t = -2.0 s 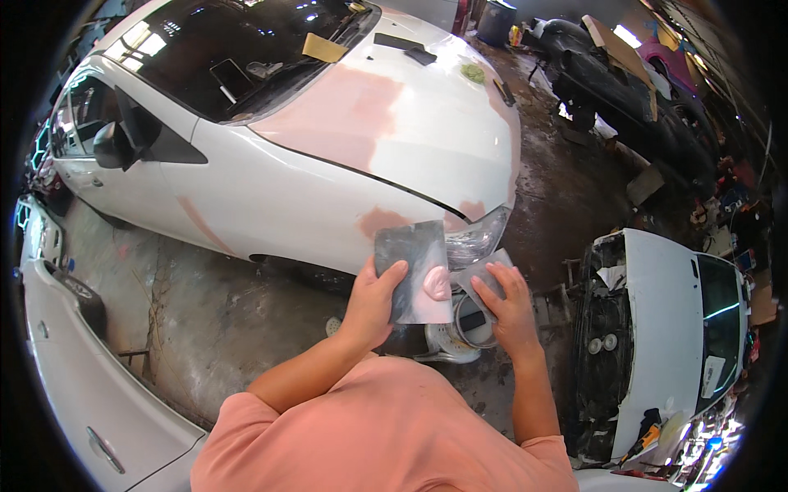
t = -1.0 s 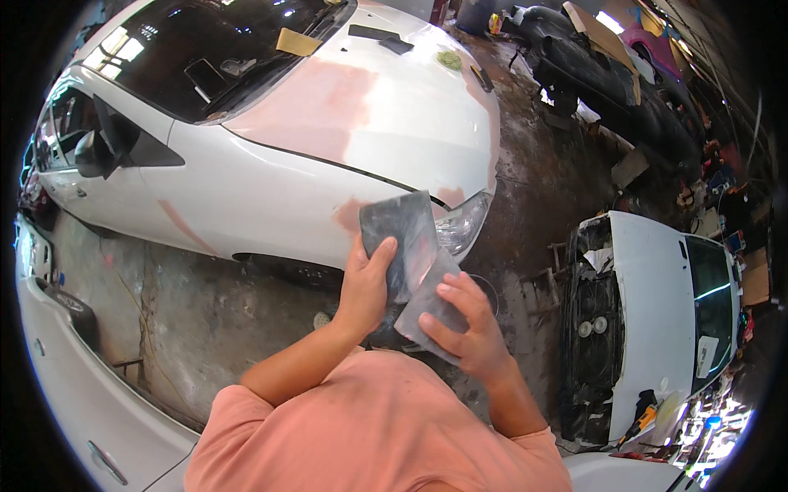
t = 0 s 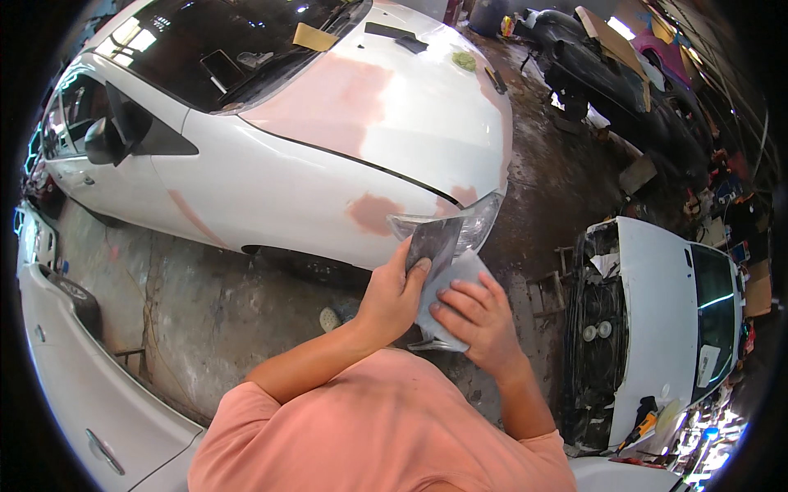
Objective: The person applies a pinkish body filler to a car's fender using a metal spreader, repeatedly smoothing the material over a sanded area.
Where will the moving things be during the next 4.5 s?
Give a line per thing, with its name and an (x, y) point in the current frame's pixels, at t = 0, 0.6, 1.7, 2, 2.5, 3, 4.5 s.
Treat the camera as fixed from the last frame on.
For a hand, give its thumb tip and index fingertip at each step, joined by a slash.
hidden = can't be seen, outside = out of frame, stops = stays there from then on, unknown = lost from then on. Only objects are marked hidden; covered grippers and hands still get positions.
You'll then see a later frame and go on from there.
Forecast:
dark metal spreader with pink filler blob: (433, 250) (419, 267) (408, 310) (415, 294) (432, 282) (412, 270) (181, 152)
light grey metal spreader: (453, 299) (460, 299) (452, 262) (468, 304) (517, 289) (452, 299) (197, 108)
left hand: (424, 263)/(419, 241) (412, 260)/(414, 250) (407, 292)/(408, 283) (412, 279)/(412, 271) (426, 271)/(431, 261) (400, 259)/(405, 253) (169, 149)/(178, 141)
right hand: (452, 326)/(438, 310) (450, 325)/(447, 301) (466, 250)/(466, 238) (477, 292)/(479, 279) (522, 302)/(532, 276) (456, 320)/(444, 295) (288, 94)/(315, 80)

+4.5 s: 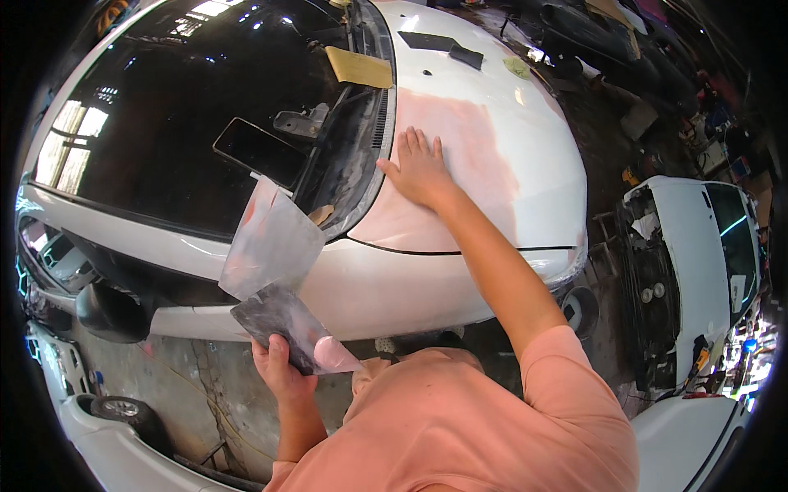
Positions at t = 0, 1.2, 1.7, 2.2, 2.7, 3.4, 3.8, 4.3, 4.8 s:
dark metal spreader with pink filler blob: (292, 331) (307, 318) (306, 322) (330, 313) (414, 261) (431, 228) (483, 215) (586, 311) (574, 395)
light grey metal spreader: (271, 242) (303, 227) (302, 233) (329, 219) (555, 216) (498, 196) (525, 251) (596, 384) (599, 424)
left hand: (270, 339)/(266, 309) (284, 323)/(285, 293) (283, 328)/(284, 298) (317, 315)/(318, 283) (395, 258)/(408, 243) (420, 229)/(413, 207) (476, 210)/(476, 197) (587, 301)/(586, 289) (576, 390)/(576, 373)
right hand: (381, 163)/(405, 133) (386, 241)/(407, 195) (391, 262)/(408, 212) (446, 285)/(434, 244) (545, 233)/(549, 202) (505, 229)/(481, 211) (521, 287)/(504, 275) (568, 407)/(584, 389) (580, 444)/(584, 429)

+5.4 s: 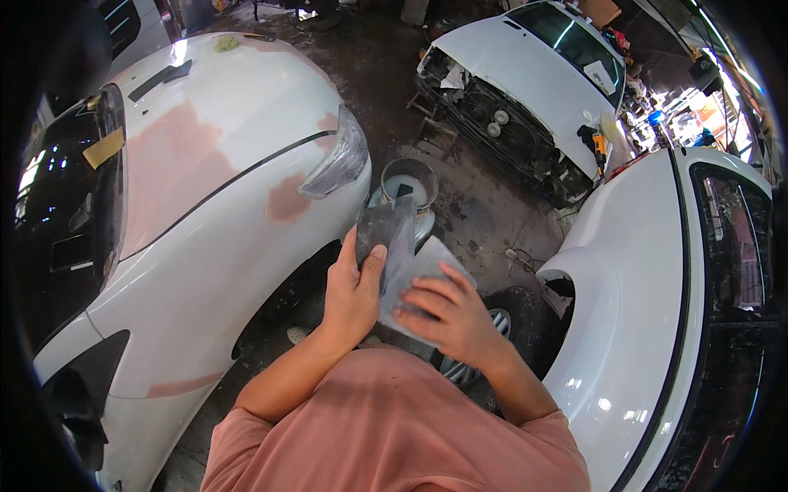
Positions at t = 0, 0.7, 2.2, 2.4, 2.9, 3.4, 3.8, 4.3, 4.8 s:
dark metal spreader with pink filler blob: (387, 246) (397, 282) (328, 244) (258, 213) (83, 266) (83, 273) stops
light grey metal spreader: (427, 289) (459, 280) (416, 267) (372, 260) (271, 204) (152, 203) (160, 204) (161, 205) (167, 197)
left hand: (376, 249)/(372, 226) (384, 271)/(391, 260) (320, 254)/(304, 228) (238, 229)/(222, 210) (75, 280)/(71, 276) (79, 292)/(73, 289) stops
right hand: (426, 326)/(401, 315) (460, 300)/(463, 267) (417, 300)/(394, 288) (393, 287)/(373, 260) (312, 156)/(273, 173) (160, 223)/(147, 216) (170, 222)/(157, 218) (170, 222)/(157, 216) (177, 213)/(163, 207)

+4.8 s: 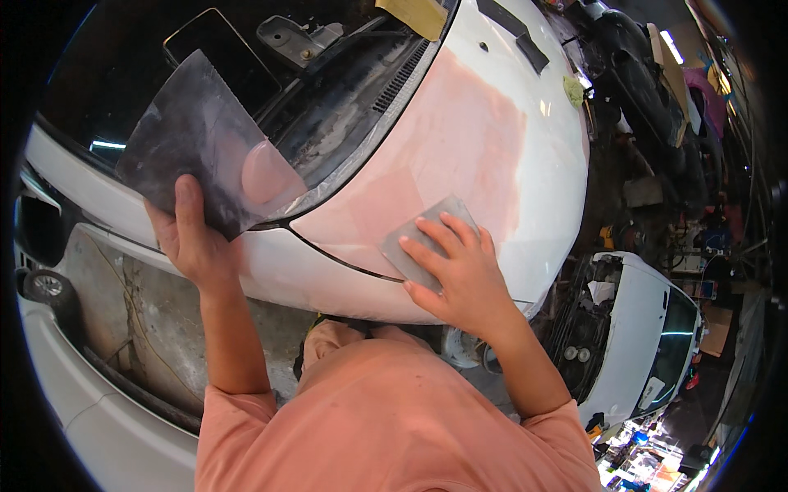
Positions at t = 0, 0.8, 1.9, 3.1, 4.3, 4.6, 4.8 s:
dark metal spreader with pink filler blob: (206, 150) (209, 148) (220, 145) (530, 371) (348, 371) (326, 389) (343, 382)
light grey metal spreader: (428, 242) (418, 236) (405, 188) (534, 402) (332, 282) (286, 315) (315, 298)
left hand: (175, 184)/(167, 154) (178, 179)/(172, 149) (186, 171)/(179, 139) (532, 369)/(530, 354) (340, 384)/(318, 347) (318, 409)/(290, 375) (333, 397)/(308, 361)
right hand: (417, 282)/(411, 241) (410, 281)/(405, 237) (392, 237)/(388, 194) (519, 409)/(539, 401) (454, 164)/(480, 134) (472, 89)/(496, 77) (456, 127)/(483, 104)

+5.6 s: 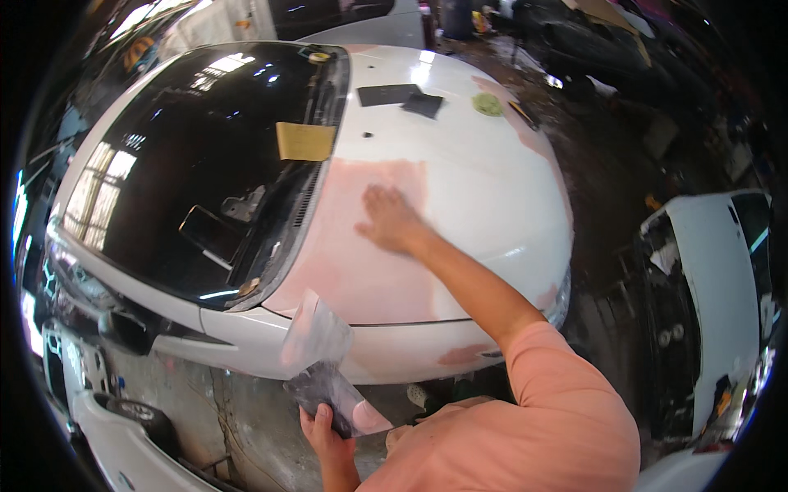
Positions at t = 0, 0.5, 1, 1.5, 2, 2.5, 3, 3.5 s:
dark metal spreader with pink filler blob: (335, 400) (466, 386) (616, 488) (686, 386) (724, 275) (675, 191) (598, 225) (568, 261)
light grey metal spreader: (315, 333) (498, 328) (647, 459) (690, 440) (733, 302) (686, 234) (629, 151) (417, 176)
left hand: (322, 406)/(311, 381) (461, 389)/(459, 363) (622, 483)/(622, 474) (688, 383)/(685, 378) (723, 283)/(721, 272) (680, 195)/(668, 187) (601, 231)/(591, 228) (572, 270)/(555, 269)
right hand: (363, 227)/(372, 193) (531, 395)/(528, 380) (648, 479)/(644, 463) (682, 448)/(692, 437) (727, 317)/(729, 307) (693, 238)/(686, 227) (632, 149)/(628, 147) (428, 161)/(414, 179)

